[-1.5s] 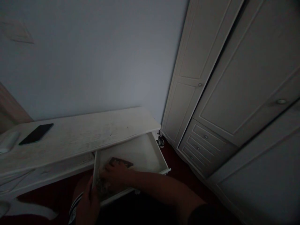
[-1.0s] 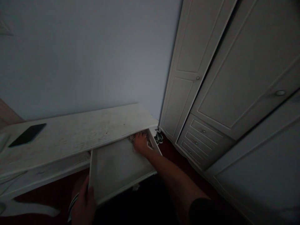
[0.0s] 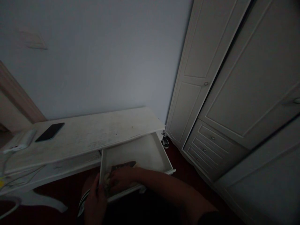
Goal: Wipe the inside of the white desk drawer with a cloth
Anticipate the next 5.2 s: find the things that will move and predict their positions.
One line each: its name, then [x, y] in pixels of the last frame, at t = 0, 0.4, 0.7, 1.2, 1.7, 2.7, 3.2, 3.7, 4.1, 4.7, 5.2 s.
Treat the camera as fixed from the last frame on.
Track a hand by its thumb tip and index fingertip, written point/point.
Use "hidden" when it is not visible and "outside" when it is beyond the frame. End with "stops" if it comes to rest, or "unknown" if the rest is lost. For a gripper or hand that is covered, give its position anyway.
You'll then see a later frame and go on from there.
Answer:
beige patterned cloth: [117, 174] [150, 163] [149, 157] [120, 160] [147, 151] [115, 162] [116, 162] [116, 163] [117, 162] stops
left hand: [101, 182]/[99, 174] [101, 183]/[99, 173] [101, 182]/[100, 173] [101, 182]/[100, 173] [101, 182]/[101, 173] [101, 183]/[100, 177] [113, 189]/[119, 181] unknown
right hand: [110, 194]/[112, 190] [146, 168]/[146, 163] [146, 147]/[145, 147] [109, 176]/[110, 161] [144, 155]/[142, 147] [108, 161]/[111, 152] [117, 182]/[117, 166] [116, 183]/[117, 176] [117, 183]/[122, 180] [105, 176]/[108, 157] [102, 174]/[108, 155]

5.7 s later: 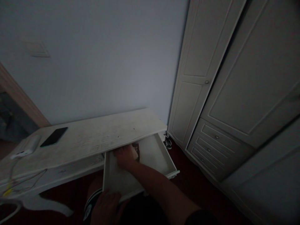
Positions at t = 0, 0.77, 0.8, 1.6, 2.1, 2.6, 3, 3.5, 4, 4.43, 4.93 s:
beige patterned cloth: [130, 154] [150, 148] [151, 147] [155, 170] [126, 176] [124, 178] [122, 182] [122, 182] [152, 168] [145, 149] [126, 156]
left hand: [125, 200]/[121, 196] [126, 200]/[121, 196] [126, 201]/[121, 196] [128, 196]/[125, 192] [130, 195]/[124, 187] [118, 198]/[104, 182] stops
right hand: [115, 158]/[114, 150] [145, 148]/[144, 141] [146, 148]/[144, 141] [150, 176]/[151, 162] [121, 195]/[118, 182] [115, 194]/[114, 176] [118, 195]/[113, 184] [116, 196]/[111, 186] [151, 178]/[143, 165] [139, 144]/[143, 141] [119, 148]/[126, 144]

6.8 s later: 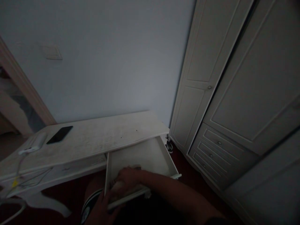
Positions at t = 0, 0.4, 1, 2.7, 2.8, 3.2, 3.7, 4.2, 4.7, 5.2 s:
beige patterned cloth: [123, 181] [145, 176] [148, 151] hidden [100, 182] [90, 217] [94, 208] [118, 204] [125, 186] [128, 190]
right hand: [115, 197]/[117, 184] [146, 186]/[143, 174] [144, 142]/[147, 142] [147, 202]/[151, 190] [146, 202]/[150, 189] [145, 201]/[150, 189] [142, 188]/[149, 181] [137, 187]/[145, 179] [141, 183]/[146, 180] [143, 192]/[152, 182]

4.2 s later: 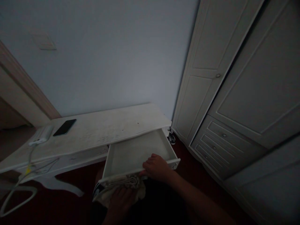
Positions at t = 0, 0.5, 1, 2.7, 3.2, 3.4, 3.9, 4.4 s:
beige patterned cloth: [122, 189] [126, 175] [131, 178] [180, 164] [173, 147] [170, 141] [181, 141] [158, 156]
white desk drawer: [139, 154] [140, 153] [140, 155] [142, 157] [141, 158] stops
left hand: [126, 195]/[136, 190] [138, 174]/[139, 167] [134, 172]/[134, 164] [138, 176]/[142, 175] [131, 183]/[136, 181] [131, 183]/[137, 180] [143, 177]/[144, 164] [151, 144]/[151, 144]
right hand: [139, 176]/[146, 168] [143, 172]/[148, 169] [145, 180]/[153, 171] [179, 165]/[178, 159] unknown

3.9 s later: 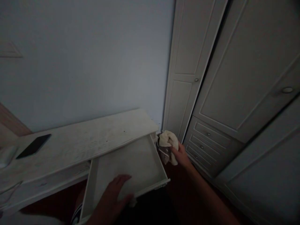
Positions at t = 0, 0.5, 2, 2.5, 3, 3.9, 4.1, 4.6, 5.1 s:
beige patterned cloth: [168, 147] [143, 167] [156, 162] [165, 160] [158, 149] [142, 155] [138, 157] [113, 176] [134, 179]
left hand: [129, 193]/[130, 178] [135, 155]/[136, 154] [133, 158]/[133, 147] [129, 204]/[128, 199] [131, 211]/[129, 206] [124, 211]/[126, 205] [124, 211]/[127, 207] [124, 209]/[128, 202] [125, 213]/[127, 206]
right hand: [169, 147]/[168, 142] [150, 155]/[150, 153] [159, 151]/[158, 144] [162, 150]/[158, 152] [155, 141]/[154, 141] [135, 150]/[137, 145] [127, 152]/[130, 146] [97, 190]/[103, 185] [133, 193]/[131, 184]

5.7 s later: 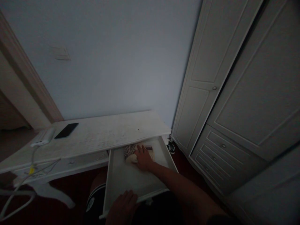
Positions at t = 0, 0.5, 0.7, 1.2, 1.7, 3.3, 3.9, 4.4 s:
beige patterned cloth: [138, 154] [127, 172] [150, 174] [134, 156] hidden [155, 168] [123, 165] [123, 165]
left hand: [133, 202]/[136, 198] [133, 200]/[137, 195] [134, 200]/[138, 195] [134, 200]/[137, 195] [135, 201]/[138, 195] [111, 204]/[109, 186] [106, 199]/[107, 184] [107, 197]/[107, 186]
right hand: [132, 164]/[134, 152] [128, 184]/[122, 178] [153, 179]/[147, 177] [128, 163]/[126, 157] unknown

